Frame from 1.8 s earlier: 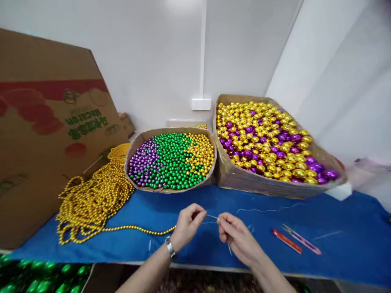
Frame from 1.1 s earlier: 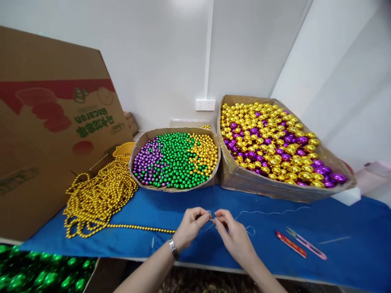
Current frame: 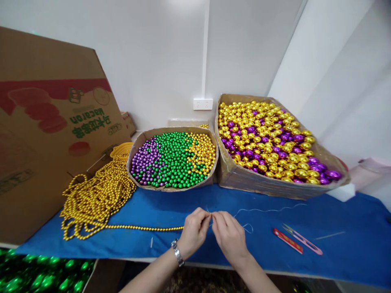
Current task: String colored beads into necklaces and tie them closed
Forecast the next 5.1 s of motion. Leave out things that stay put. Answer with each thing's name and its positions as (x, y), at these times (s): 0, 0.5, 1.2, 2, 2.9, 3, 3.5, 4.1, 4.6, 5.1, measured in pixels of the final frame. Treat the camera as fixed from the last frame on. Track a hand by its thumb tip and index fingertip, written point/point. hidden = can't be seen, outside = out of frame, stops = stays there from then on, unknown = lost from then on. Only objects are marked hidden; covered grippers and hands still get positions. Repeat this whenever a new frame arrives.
short gold bead strand: hidden hidden hidden hidden hidden hidden hidden hidden (239, 210) (266, 208)
white thread: (254, 210) (259, 212) (251, 212) (245, 212) (242, 215) (242, 214) (245, 212) (271, 212) (200, 200) (206, 211)
left hand: (210, 216)/(213, 222) (204, 216)/(207, 216) (186, 237)/(189, 234) (150, 238)/(150, 242) (148, 242)/(148, 243) (147, 241)/(148, 243) (149, 236)/(152, 235) (185, 210)/(184, 214) (153, 202)/(152, 203) (167, 202)/(166, 204)
right hand: (215, 217)/(212, 217) (234, 206)/(227, 203) (249, 228)/(248, 224) (234, 241)/(236, 247) (232, 248)/(235, 247) (231, 248)/(234, 247) (234, 242)/(236, 248) (222, 210)/(217, 203) (263, 204)/(264, 203) (315, 245)/(297, 232)

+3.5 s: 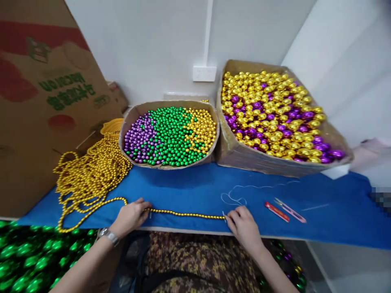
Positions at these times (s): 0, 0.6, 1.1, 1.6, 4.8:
short gold bead strand: hidden hidden (233, 186) (260, 183) (260, 183)
white thread: (241, 188) (267, 188) (197, 177) (203, 188) (226, 186)
pink thread snips: (291, 212) (291, 212) (289, 210) (287, 208) (245, 200)
left hand: (147, 209)/(150, 208) (182, 186)/(181, 190) (149, 179)/(149, 180) (163, 179)/(163, 181) (150, 193)/(150, 195)
right hand: (228, 213)/(229, 218) (219, 186)/(214, 180) (258, 181)/(260, 180) (301, 214)/(286, 204) (246, 203)/(244, 200)

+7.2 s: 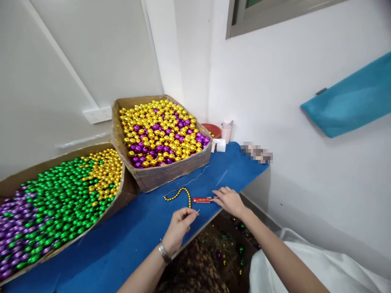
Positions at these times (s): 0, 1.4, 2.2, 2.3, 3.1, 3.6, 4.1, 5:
short gold bead strand: (185, 190) (179, 192) (179, 192) (179, 192) (176, 193) (169, 199) (182, 189) (167, 190)
white thread: (186, 181) (187, 183) (186, 183) (186, 183) (189, 183) (178, 187) (169, 177) (162, 228)
long beading needle: (222, 177) (189, 219) (190, 220) (189, 221) (196, 238) (176, 181) (141, 90) (122, 218)
left hand: (198, 212)/(198, 215) (183, 217)/(185, 218) (182, 217)/(184, 218) (183, 217)/(185, 218) (179, 208)/(179, 213) (159, 193)/(161, 200) (154, 199)/(155, 204) (77, 223)/(84, 222)
right hand: (215, 197)/(216, 190) (197, 225)/(193, 224) (196, 226)/(193, 226) (196, 227)/(193, 226) (188, 223)/(183, 221) (172, 178)/(171, 181) (145, 115)/(152, 121) (142, 218)/(141, 221)

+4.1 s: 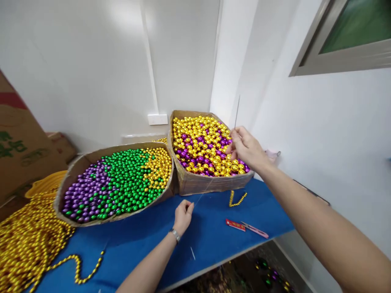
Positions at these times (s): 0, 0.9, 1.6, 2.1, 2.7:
short gold bead strand: (235, 203) (221, 199) stops
white thread: (206, 187) (183, 233) (179, 230) stops
long beading needle: (237, 114) (180, 210) (169, 215) (170, 217) (173, 212)
green bead: hidden hidden (150, 202) (154, 206) (181, 219)
left hand: (194, 203)/(193, 209) (136, 198)/(141, 200) (147, 200)/(151, 198) (154, 206)/(154, 204) (144, 203)/(149, 185)
right hand: (231, 132)/(230, 137) (191, 216)/(187, 218) (182, 225)/(177, 221) (183, 228)/(177, 224) (187, 225)/(182, 224)

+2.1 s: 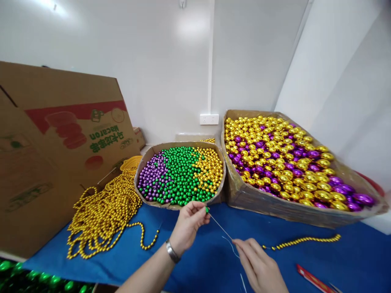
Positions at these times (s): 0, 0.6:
green bead: (206, 210) (236, 238)
left hand: (208, 211)/(206, 208) (193, 200)/(198, 184)

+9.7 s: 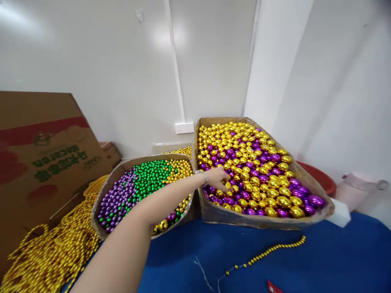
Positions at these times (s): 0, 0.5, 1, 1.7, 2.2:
large gold bead: hidden (161, 199) (161, 234) (162, 266) (154, 267)
left hand: (225, 192)/(224, 187) (162, 203)/(162, 195) (163, 245)/(164, 225) (157, 261)/(163, 251) (150, 267)/(156, 251)

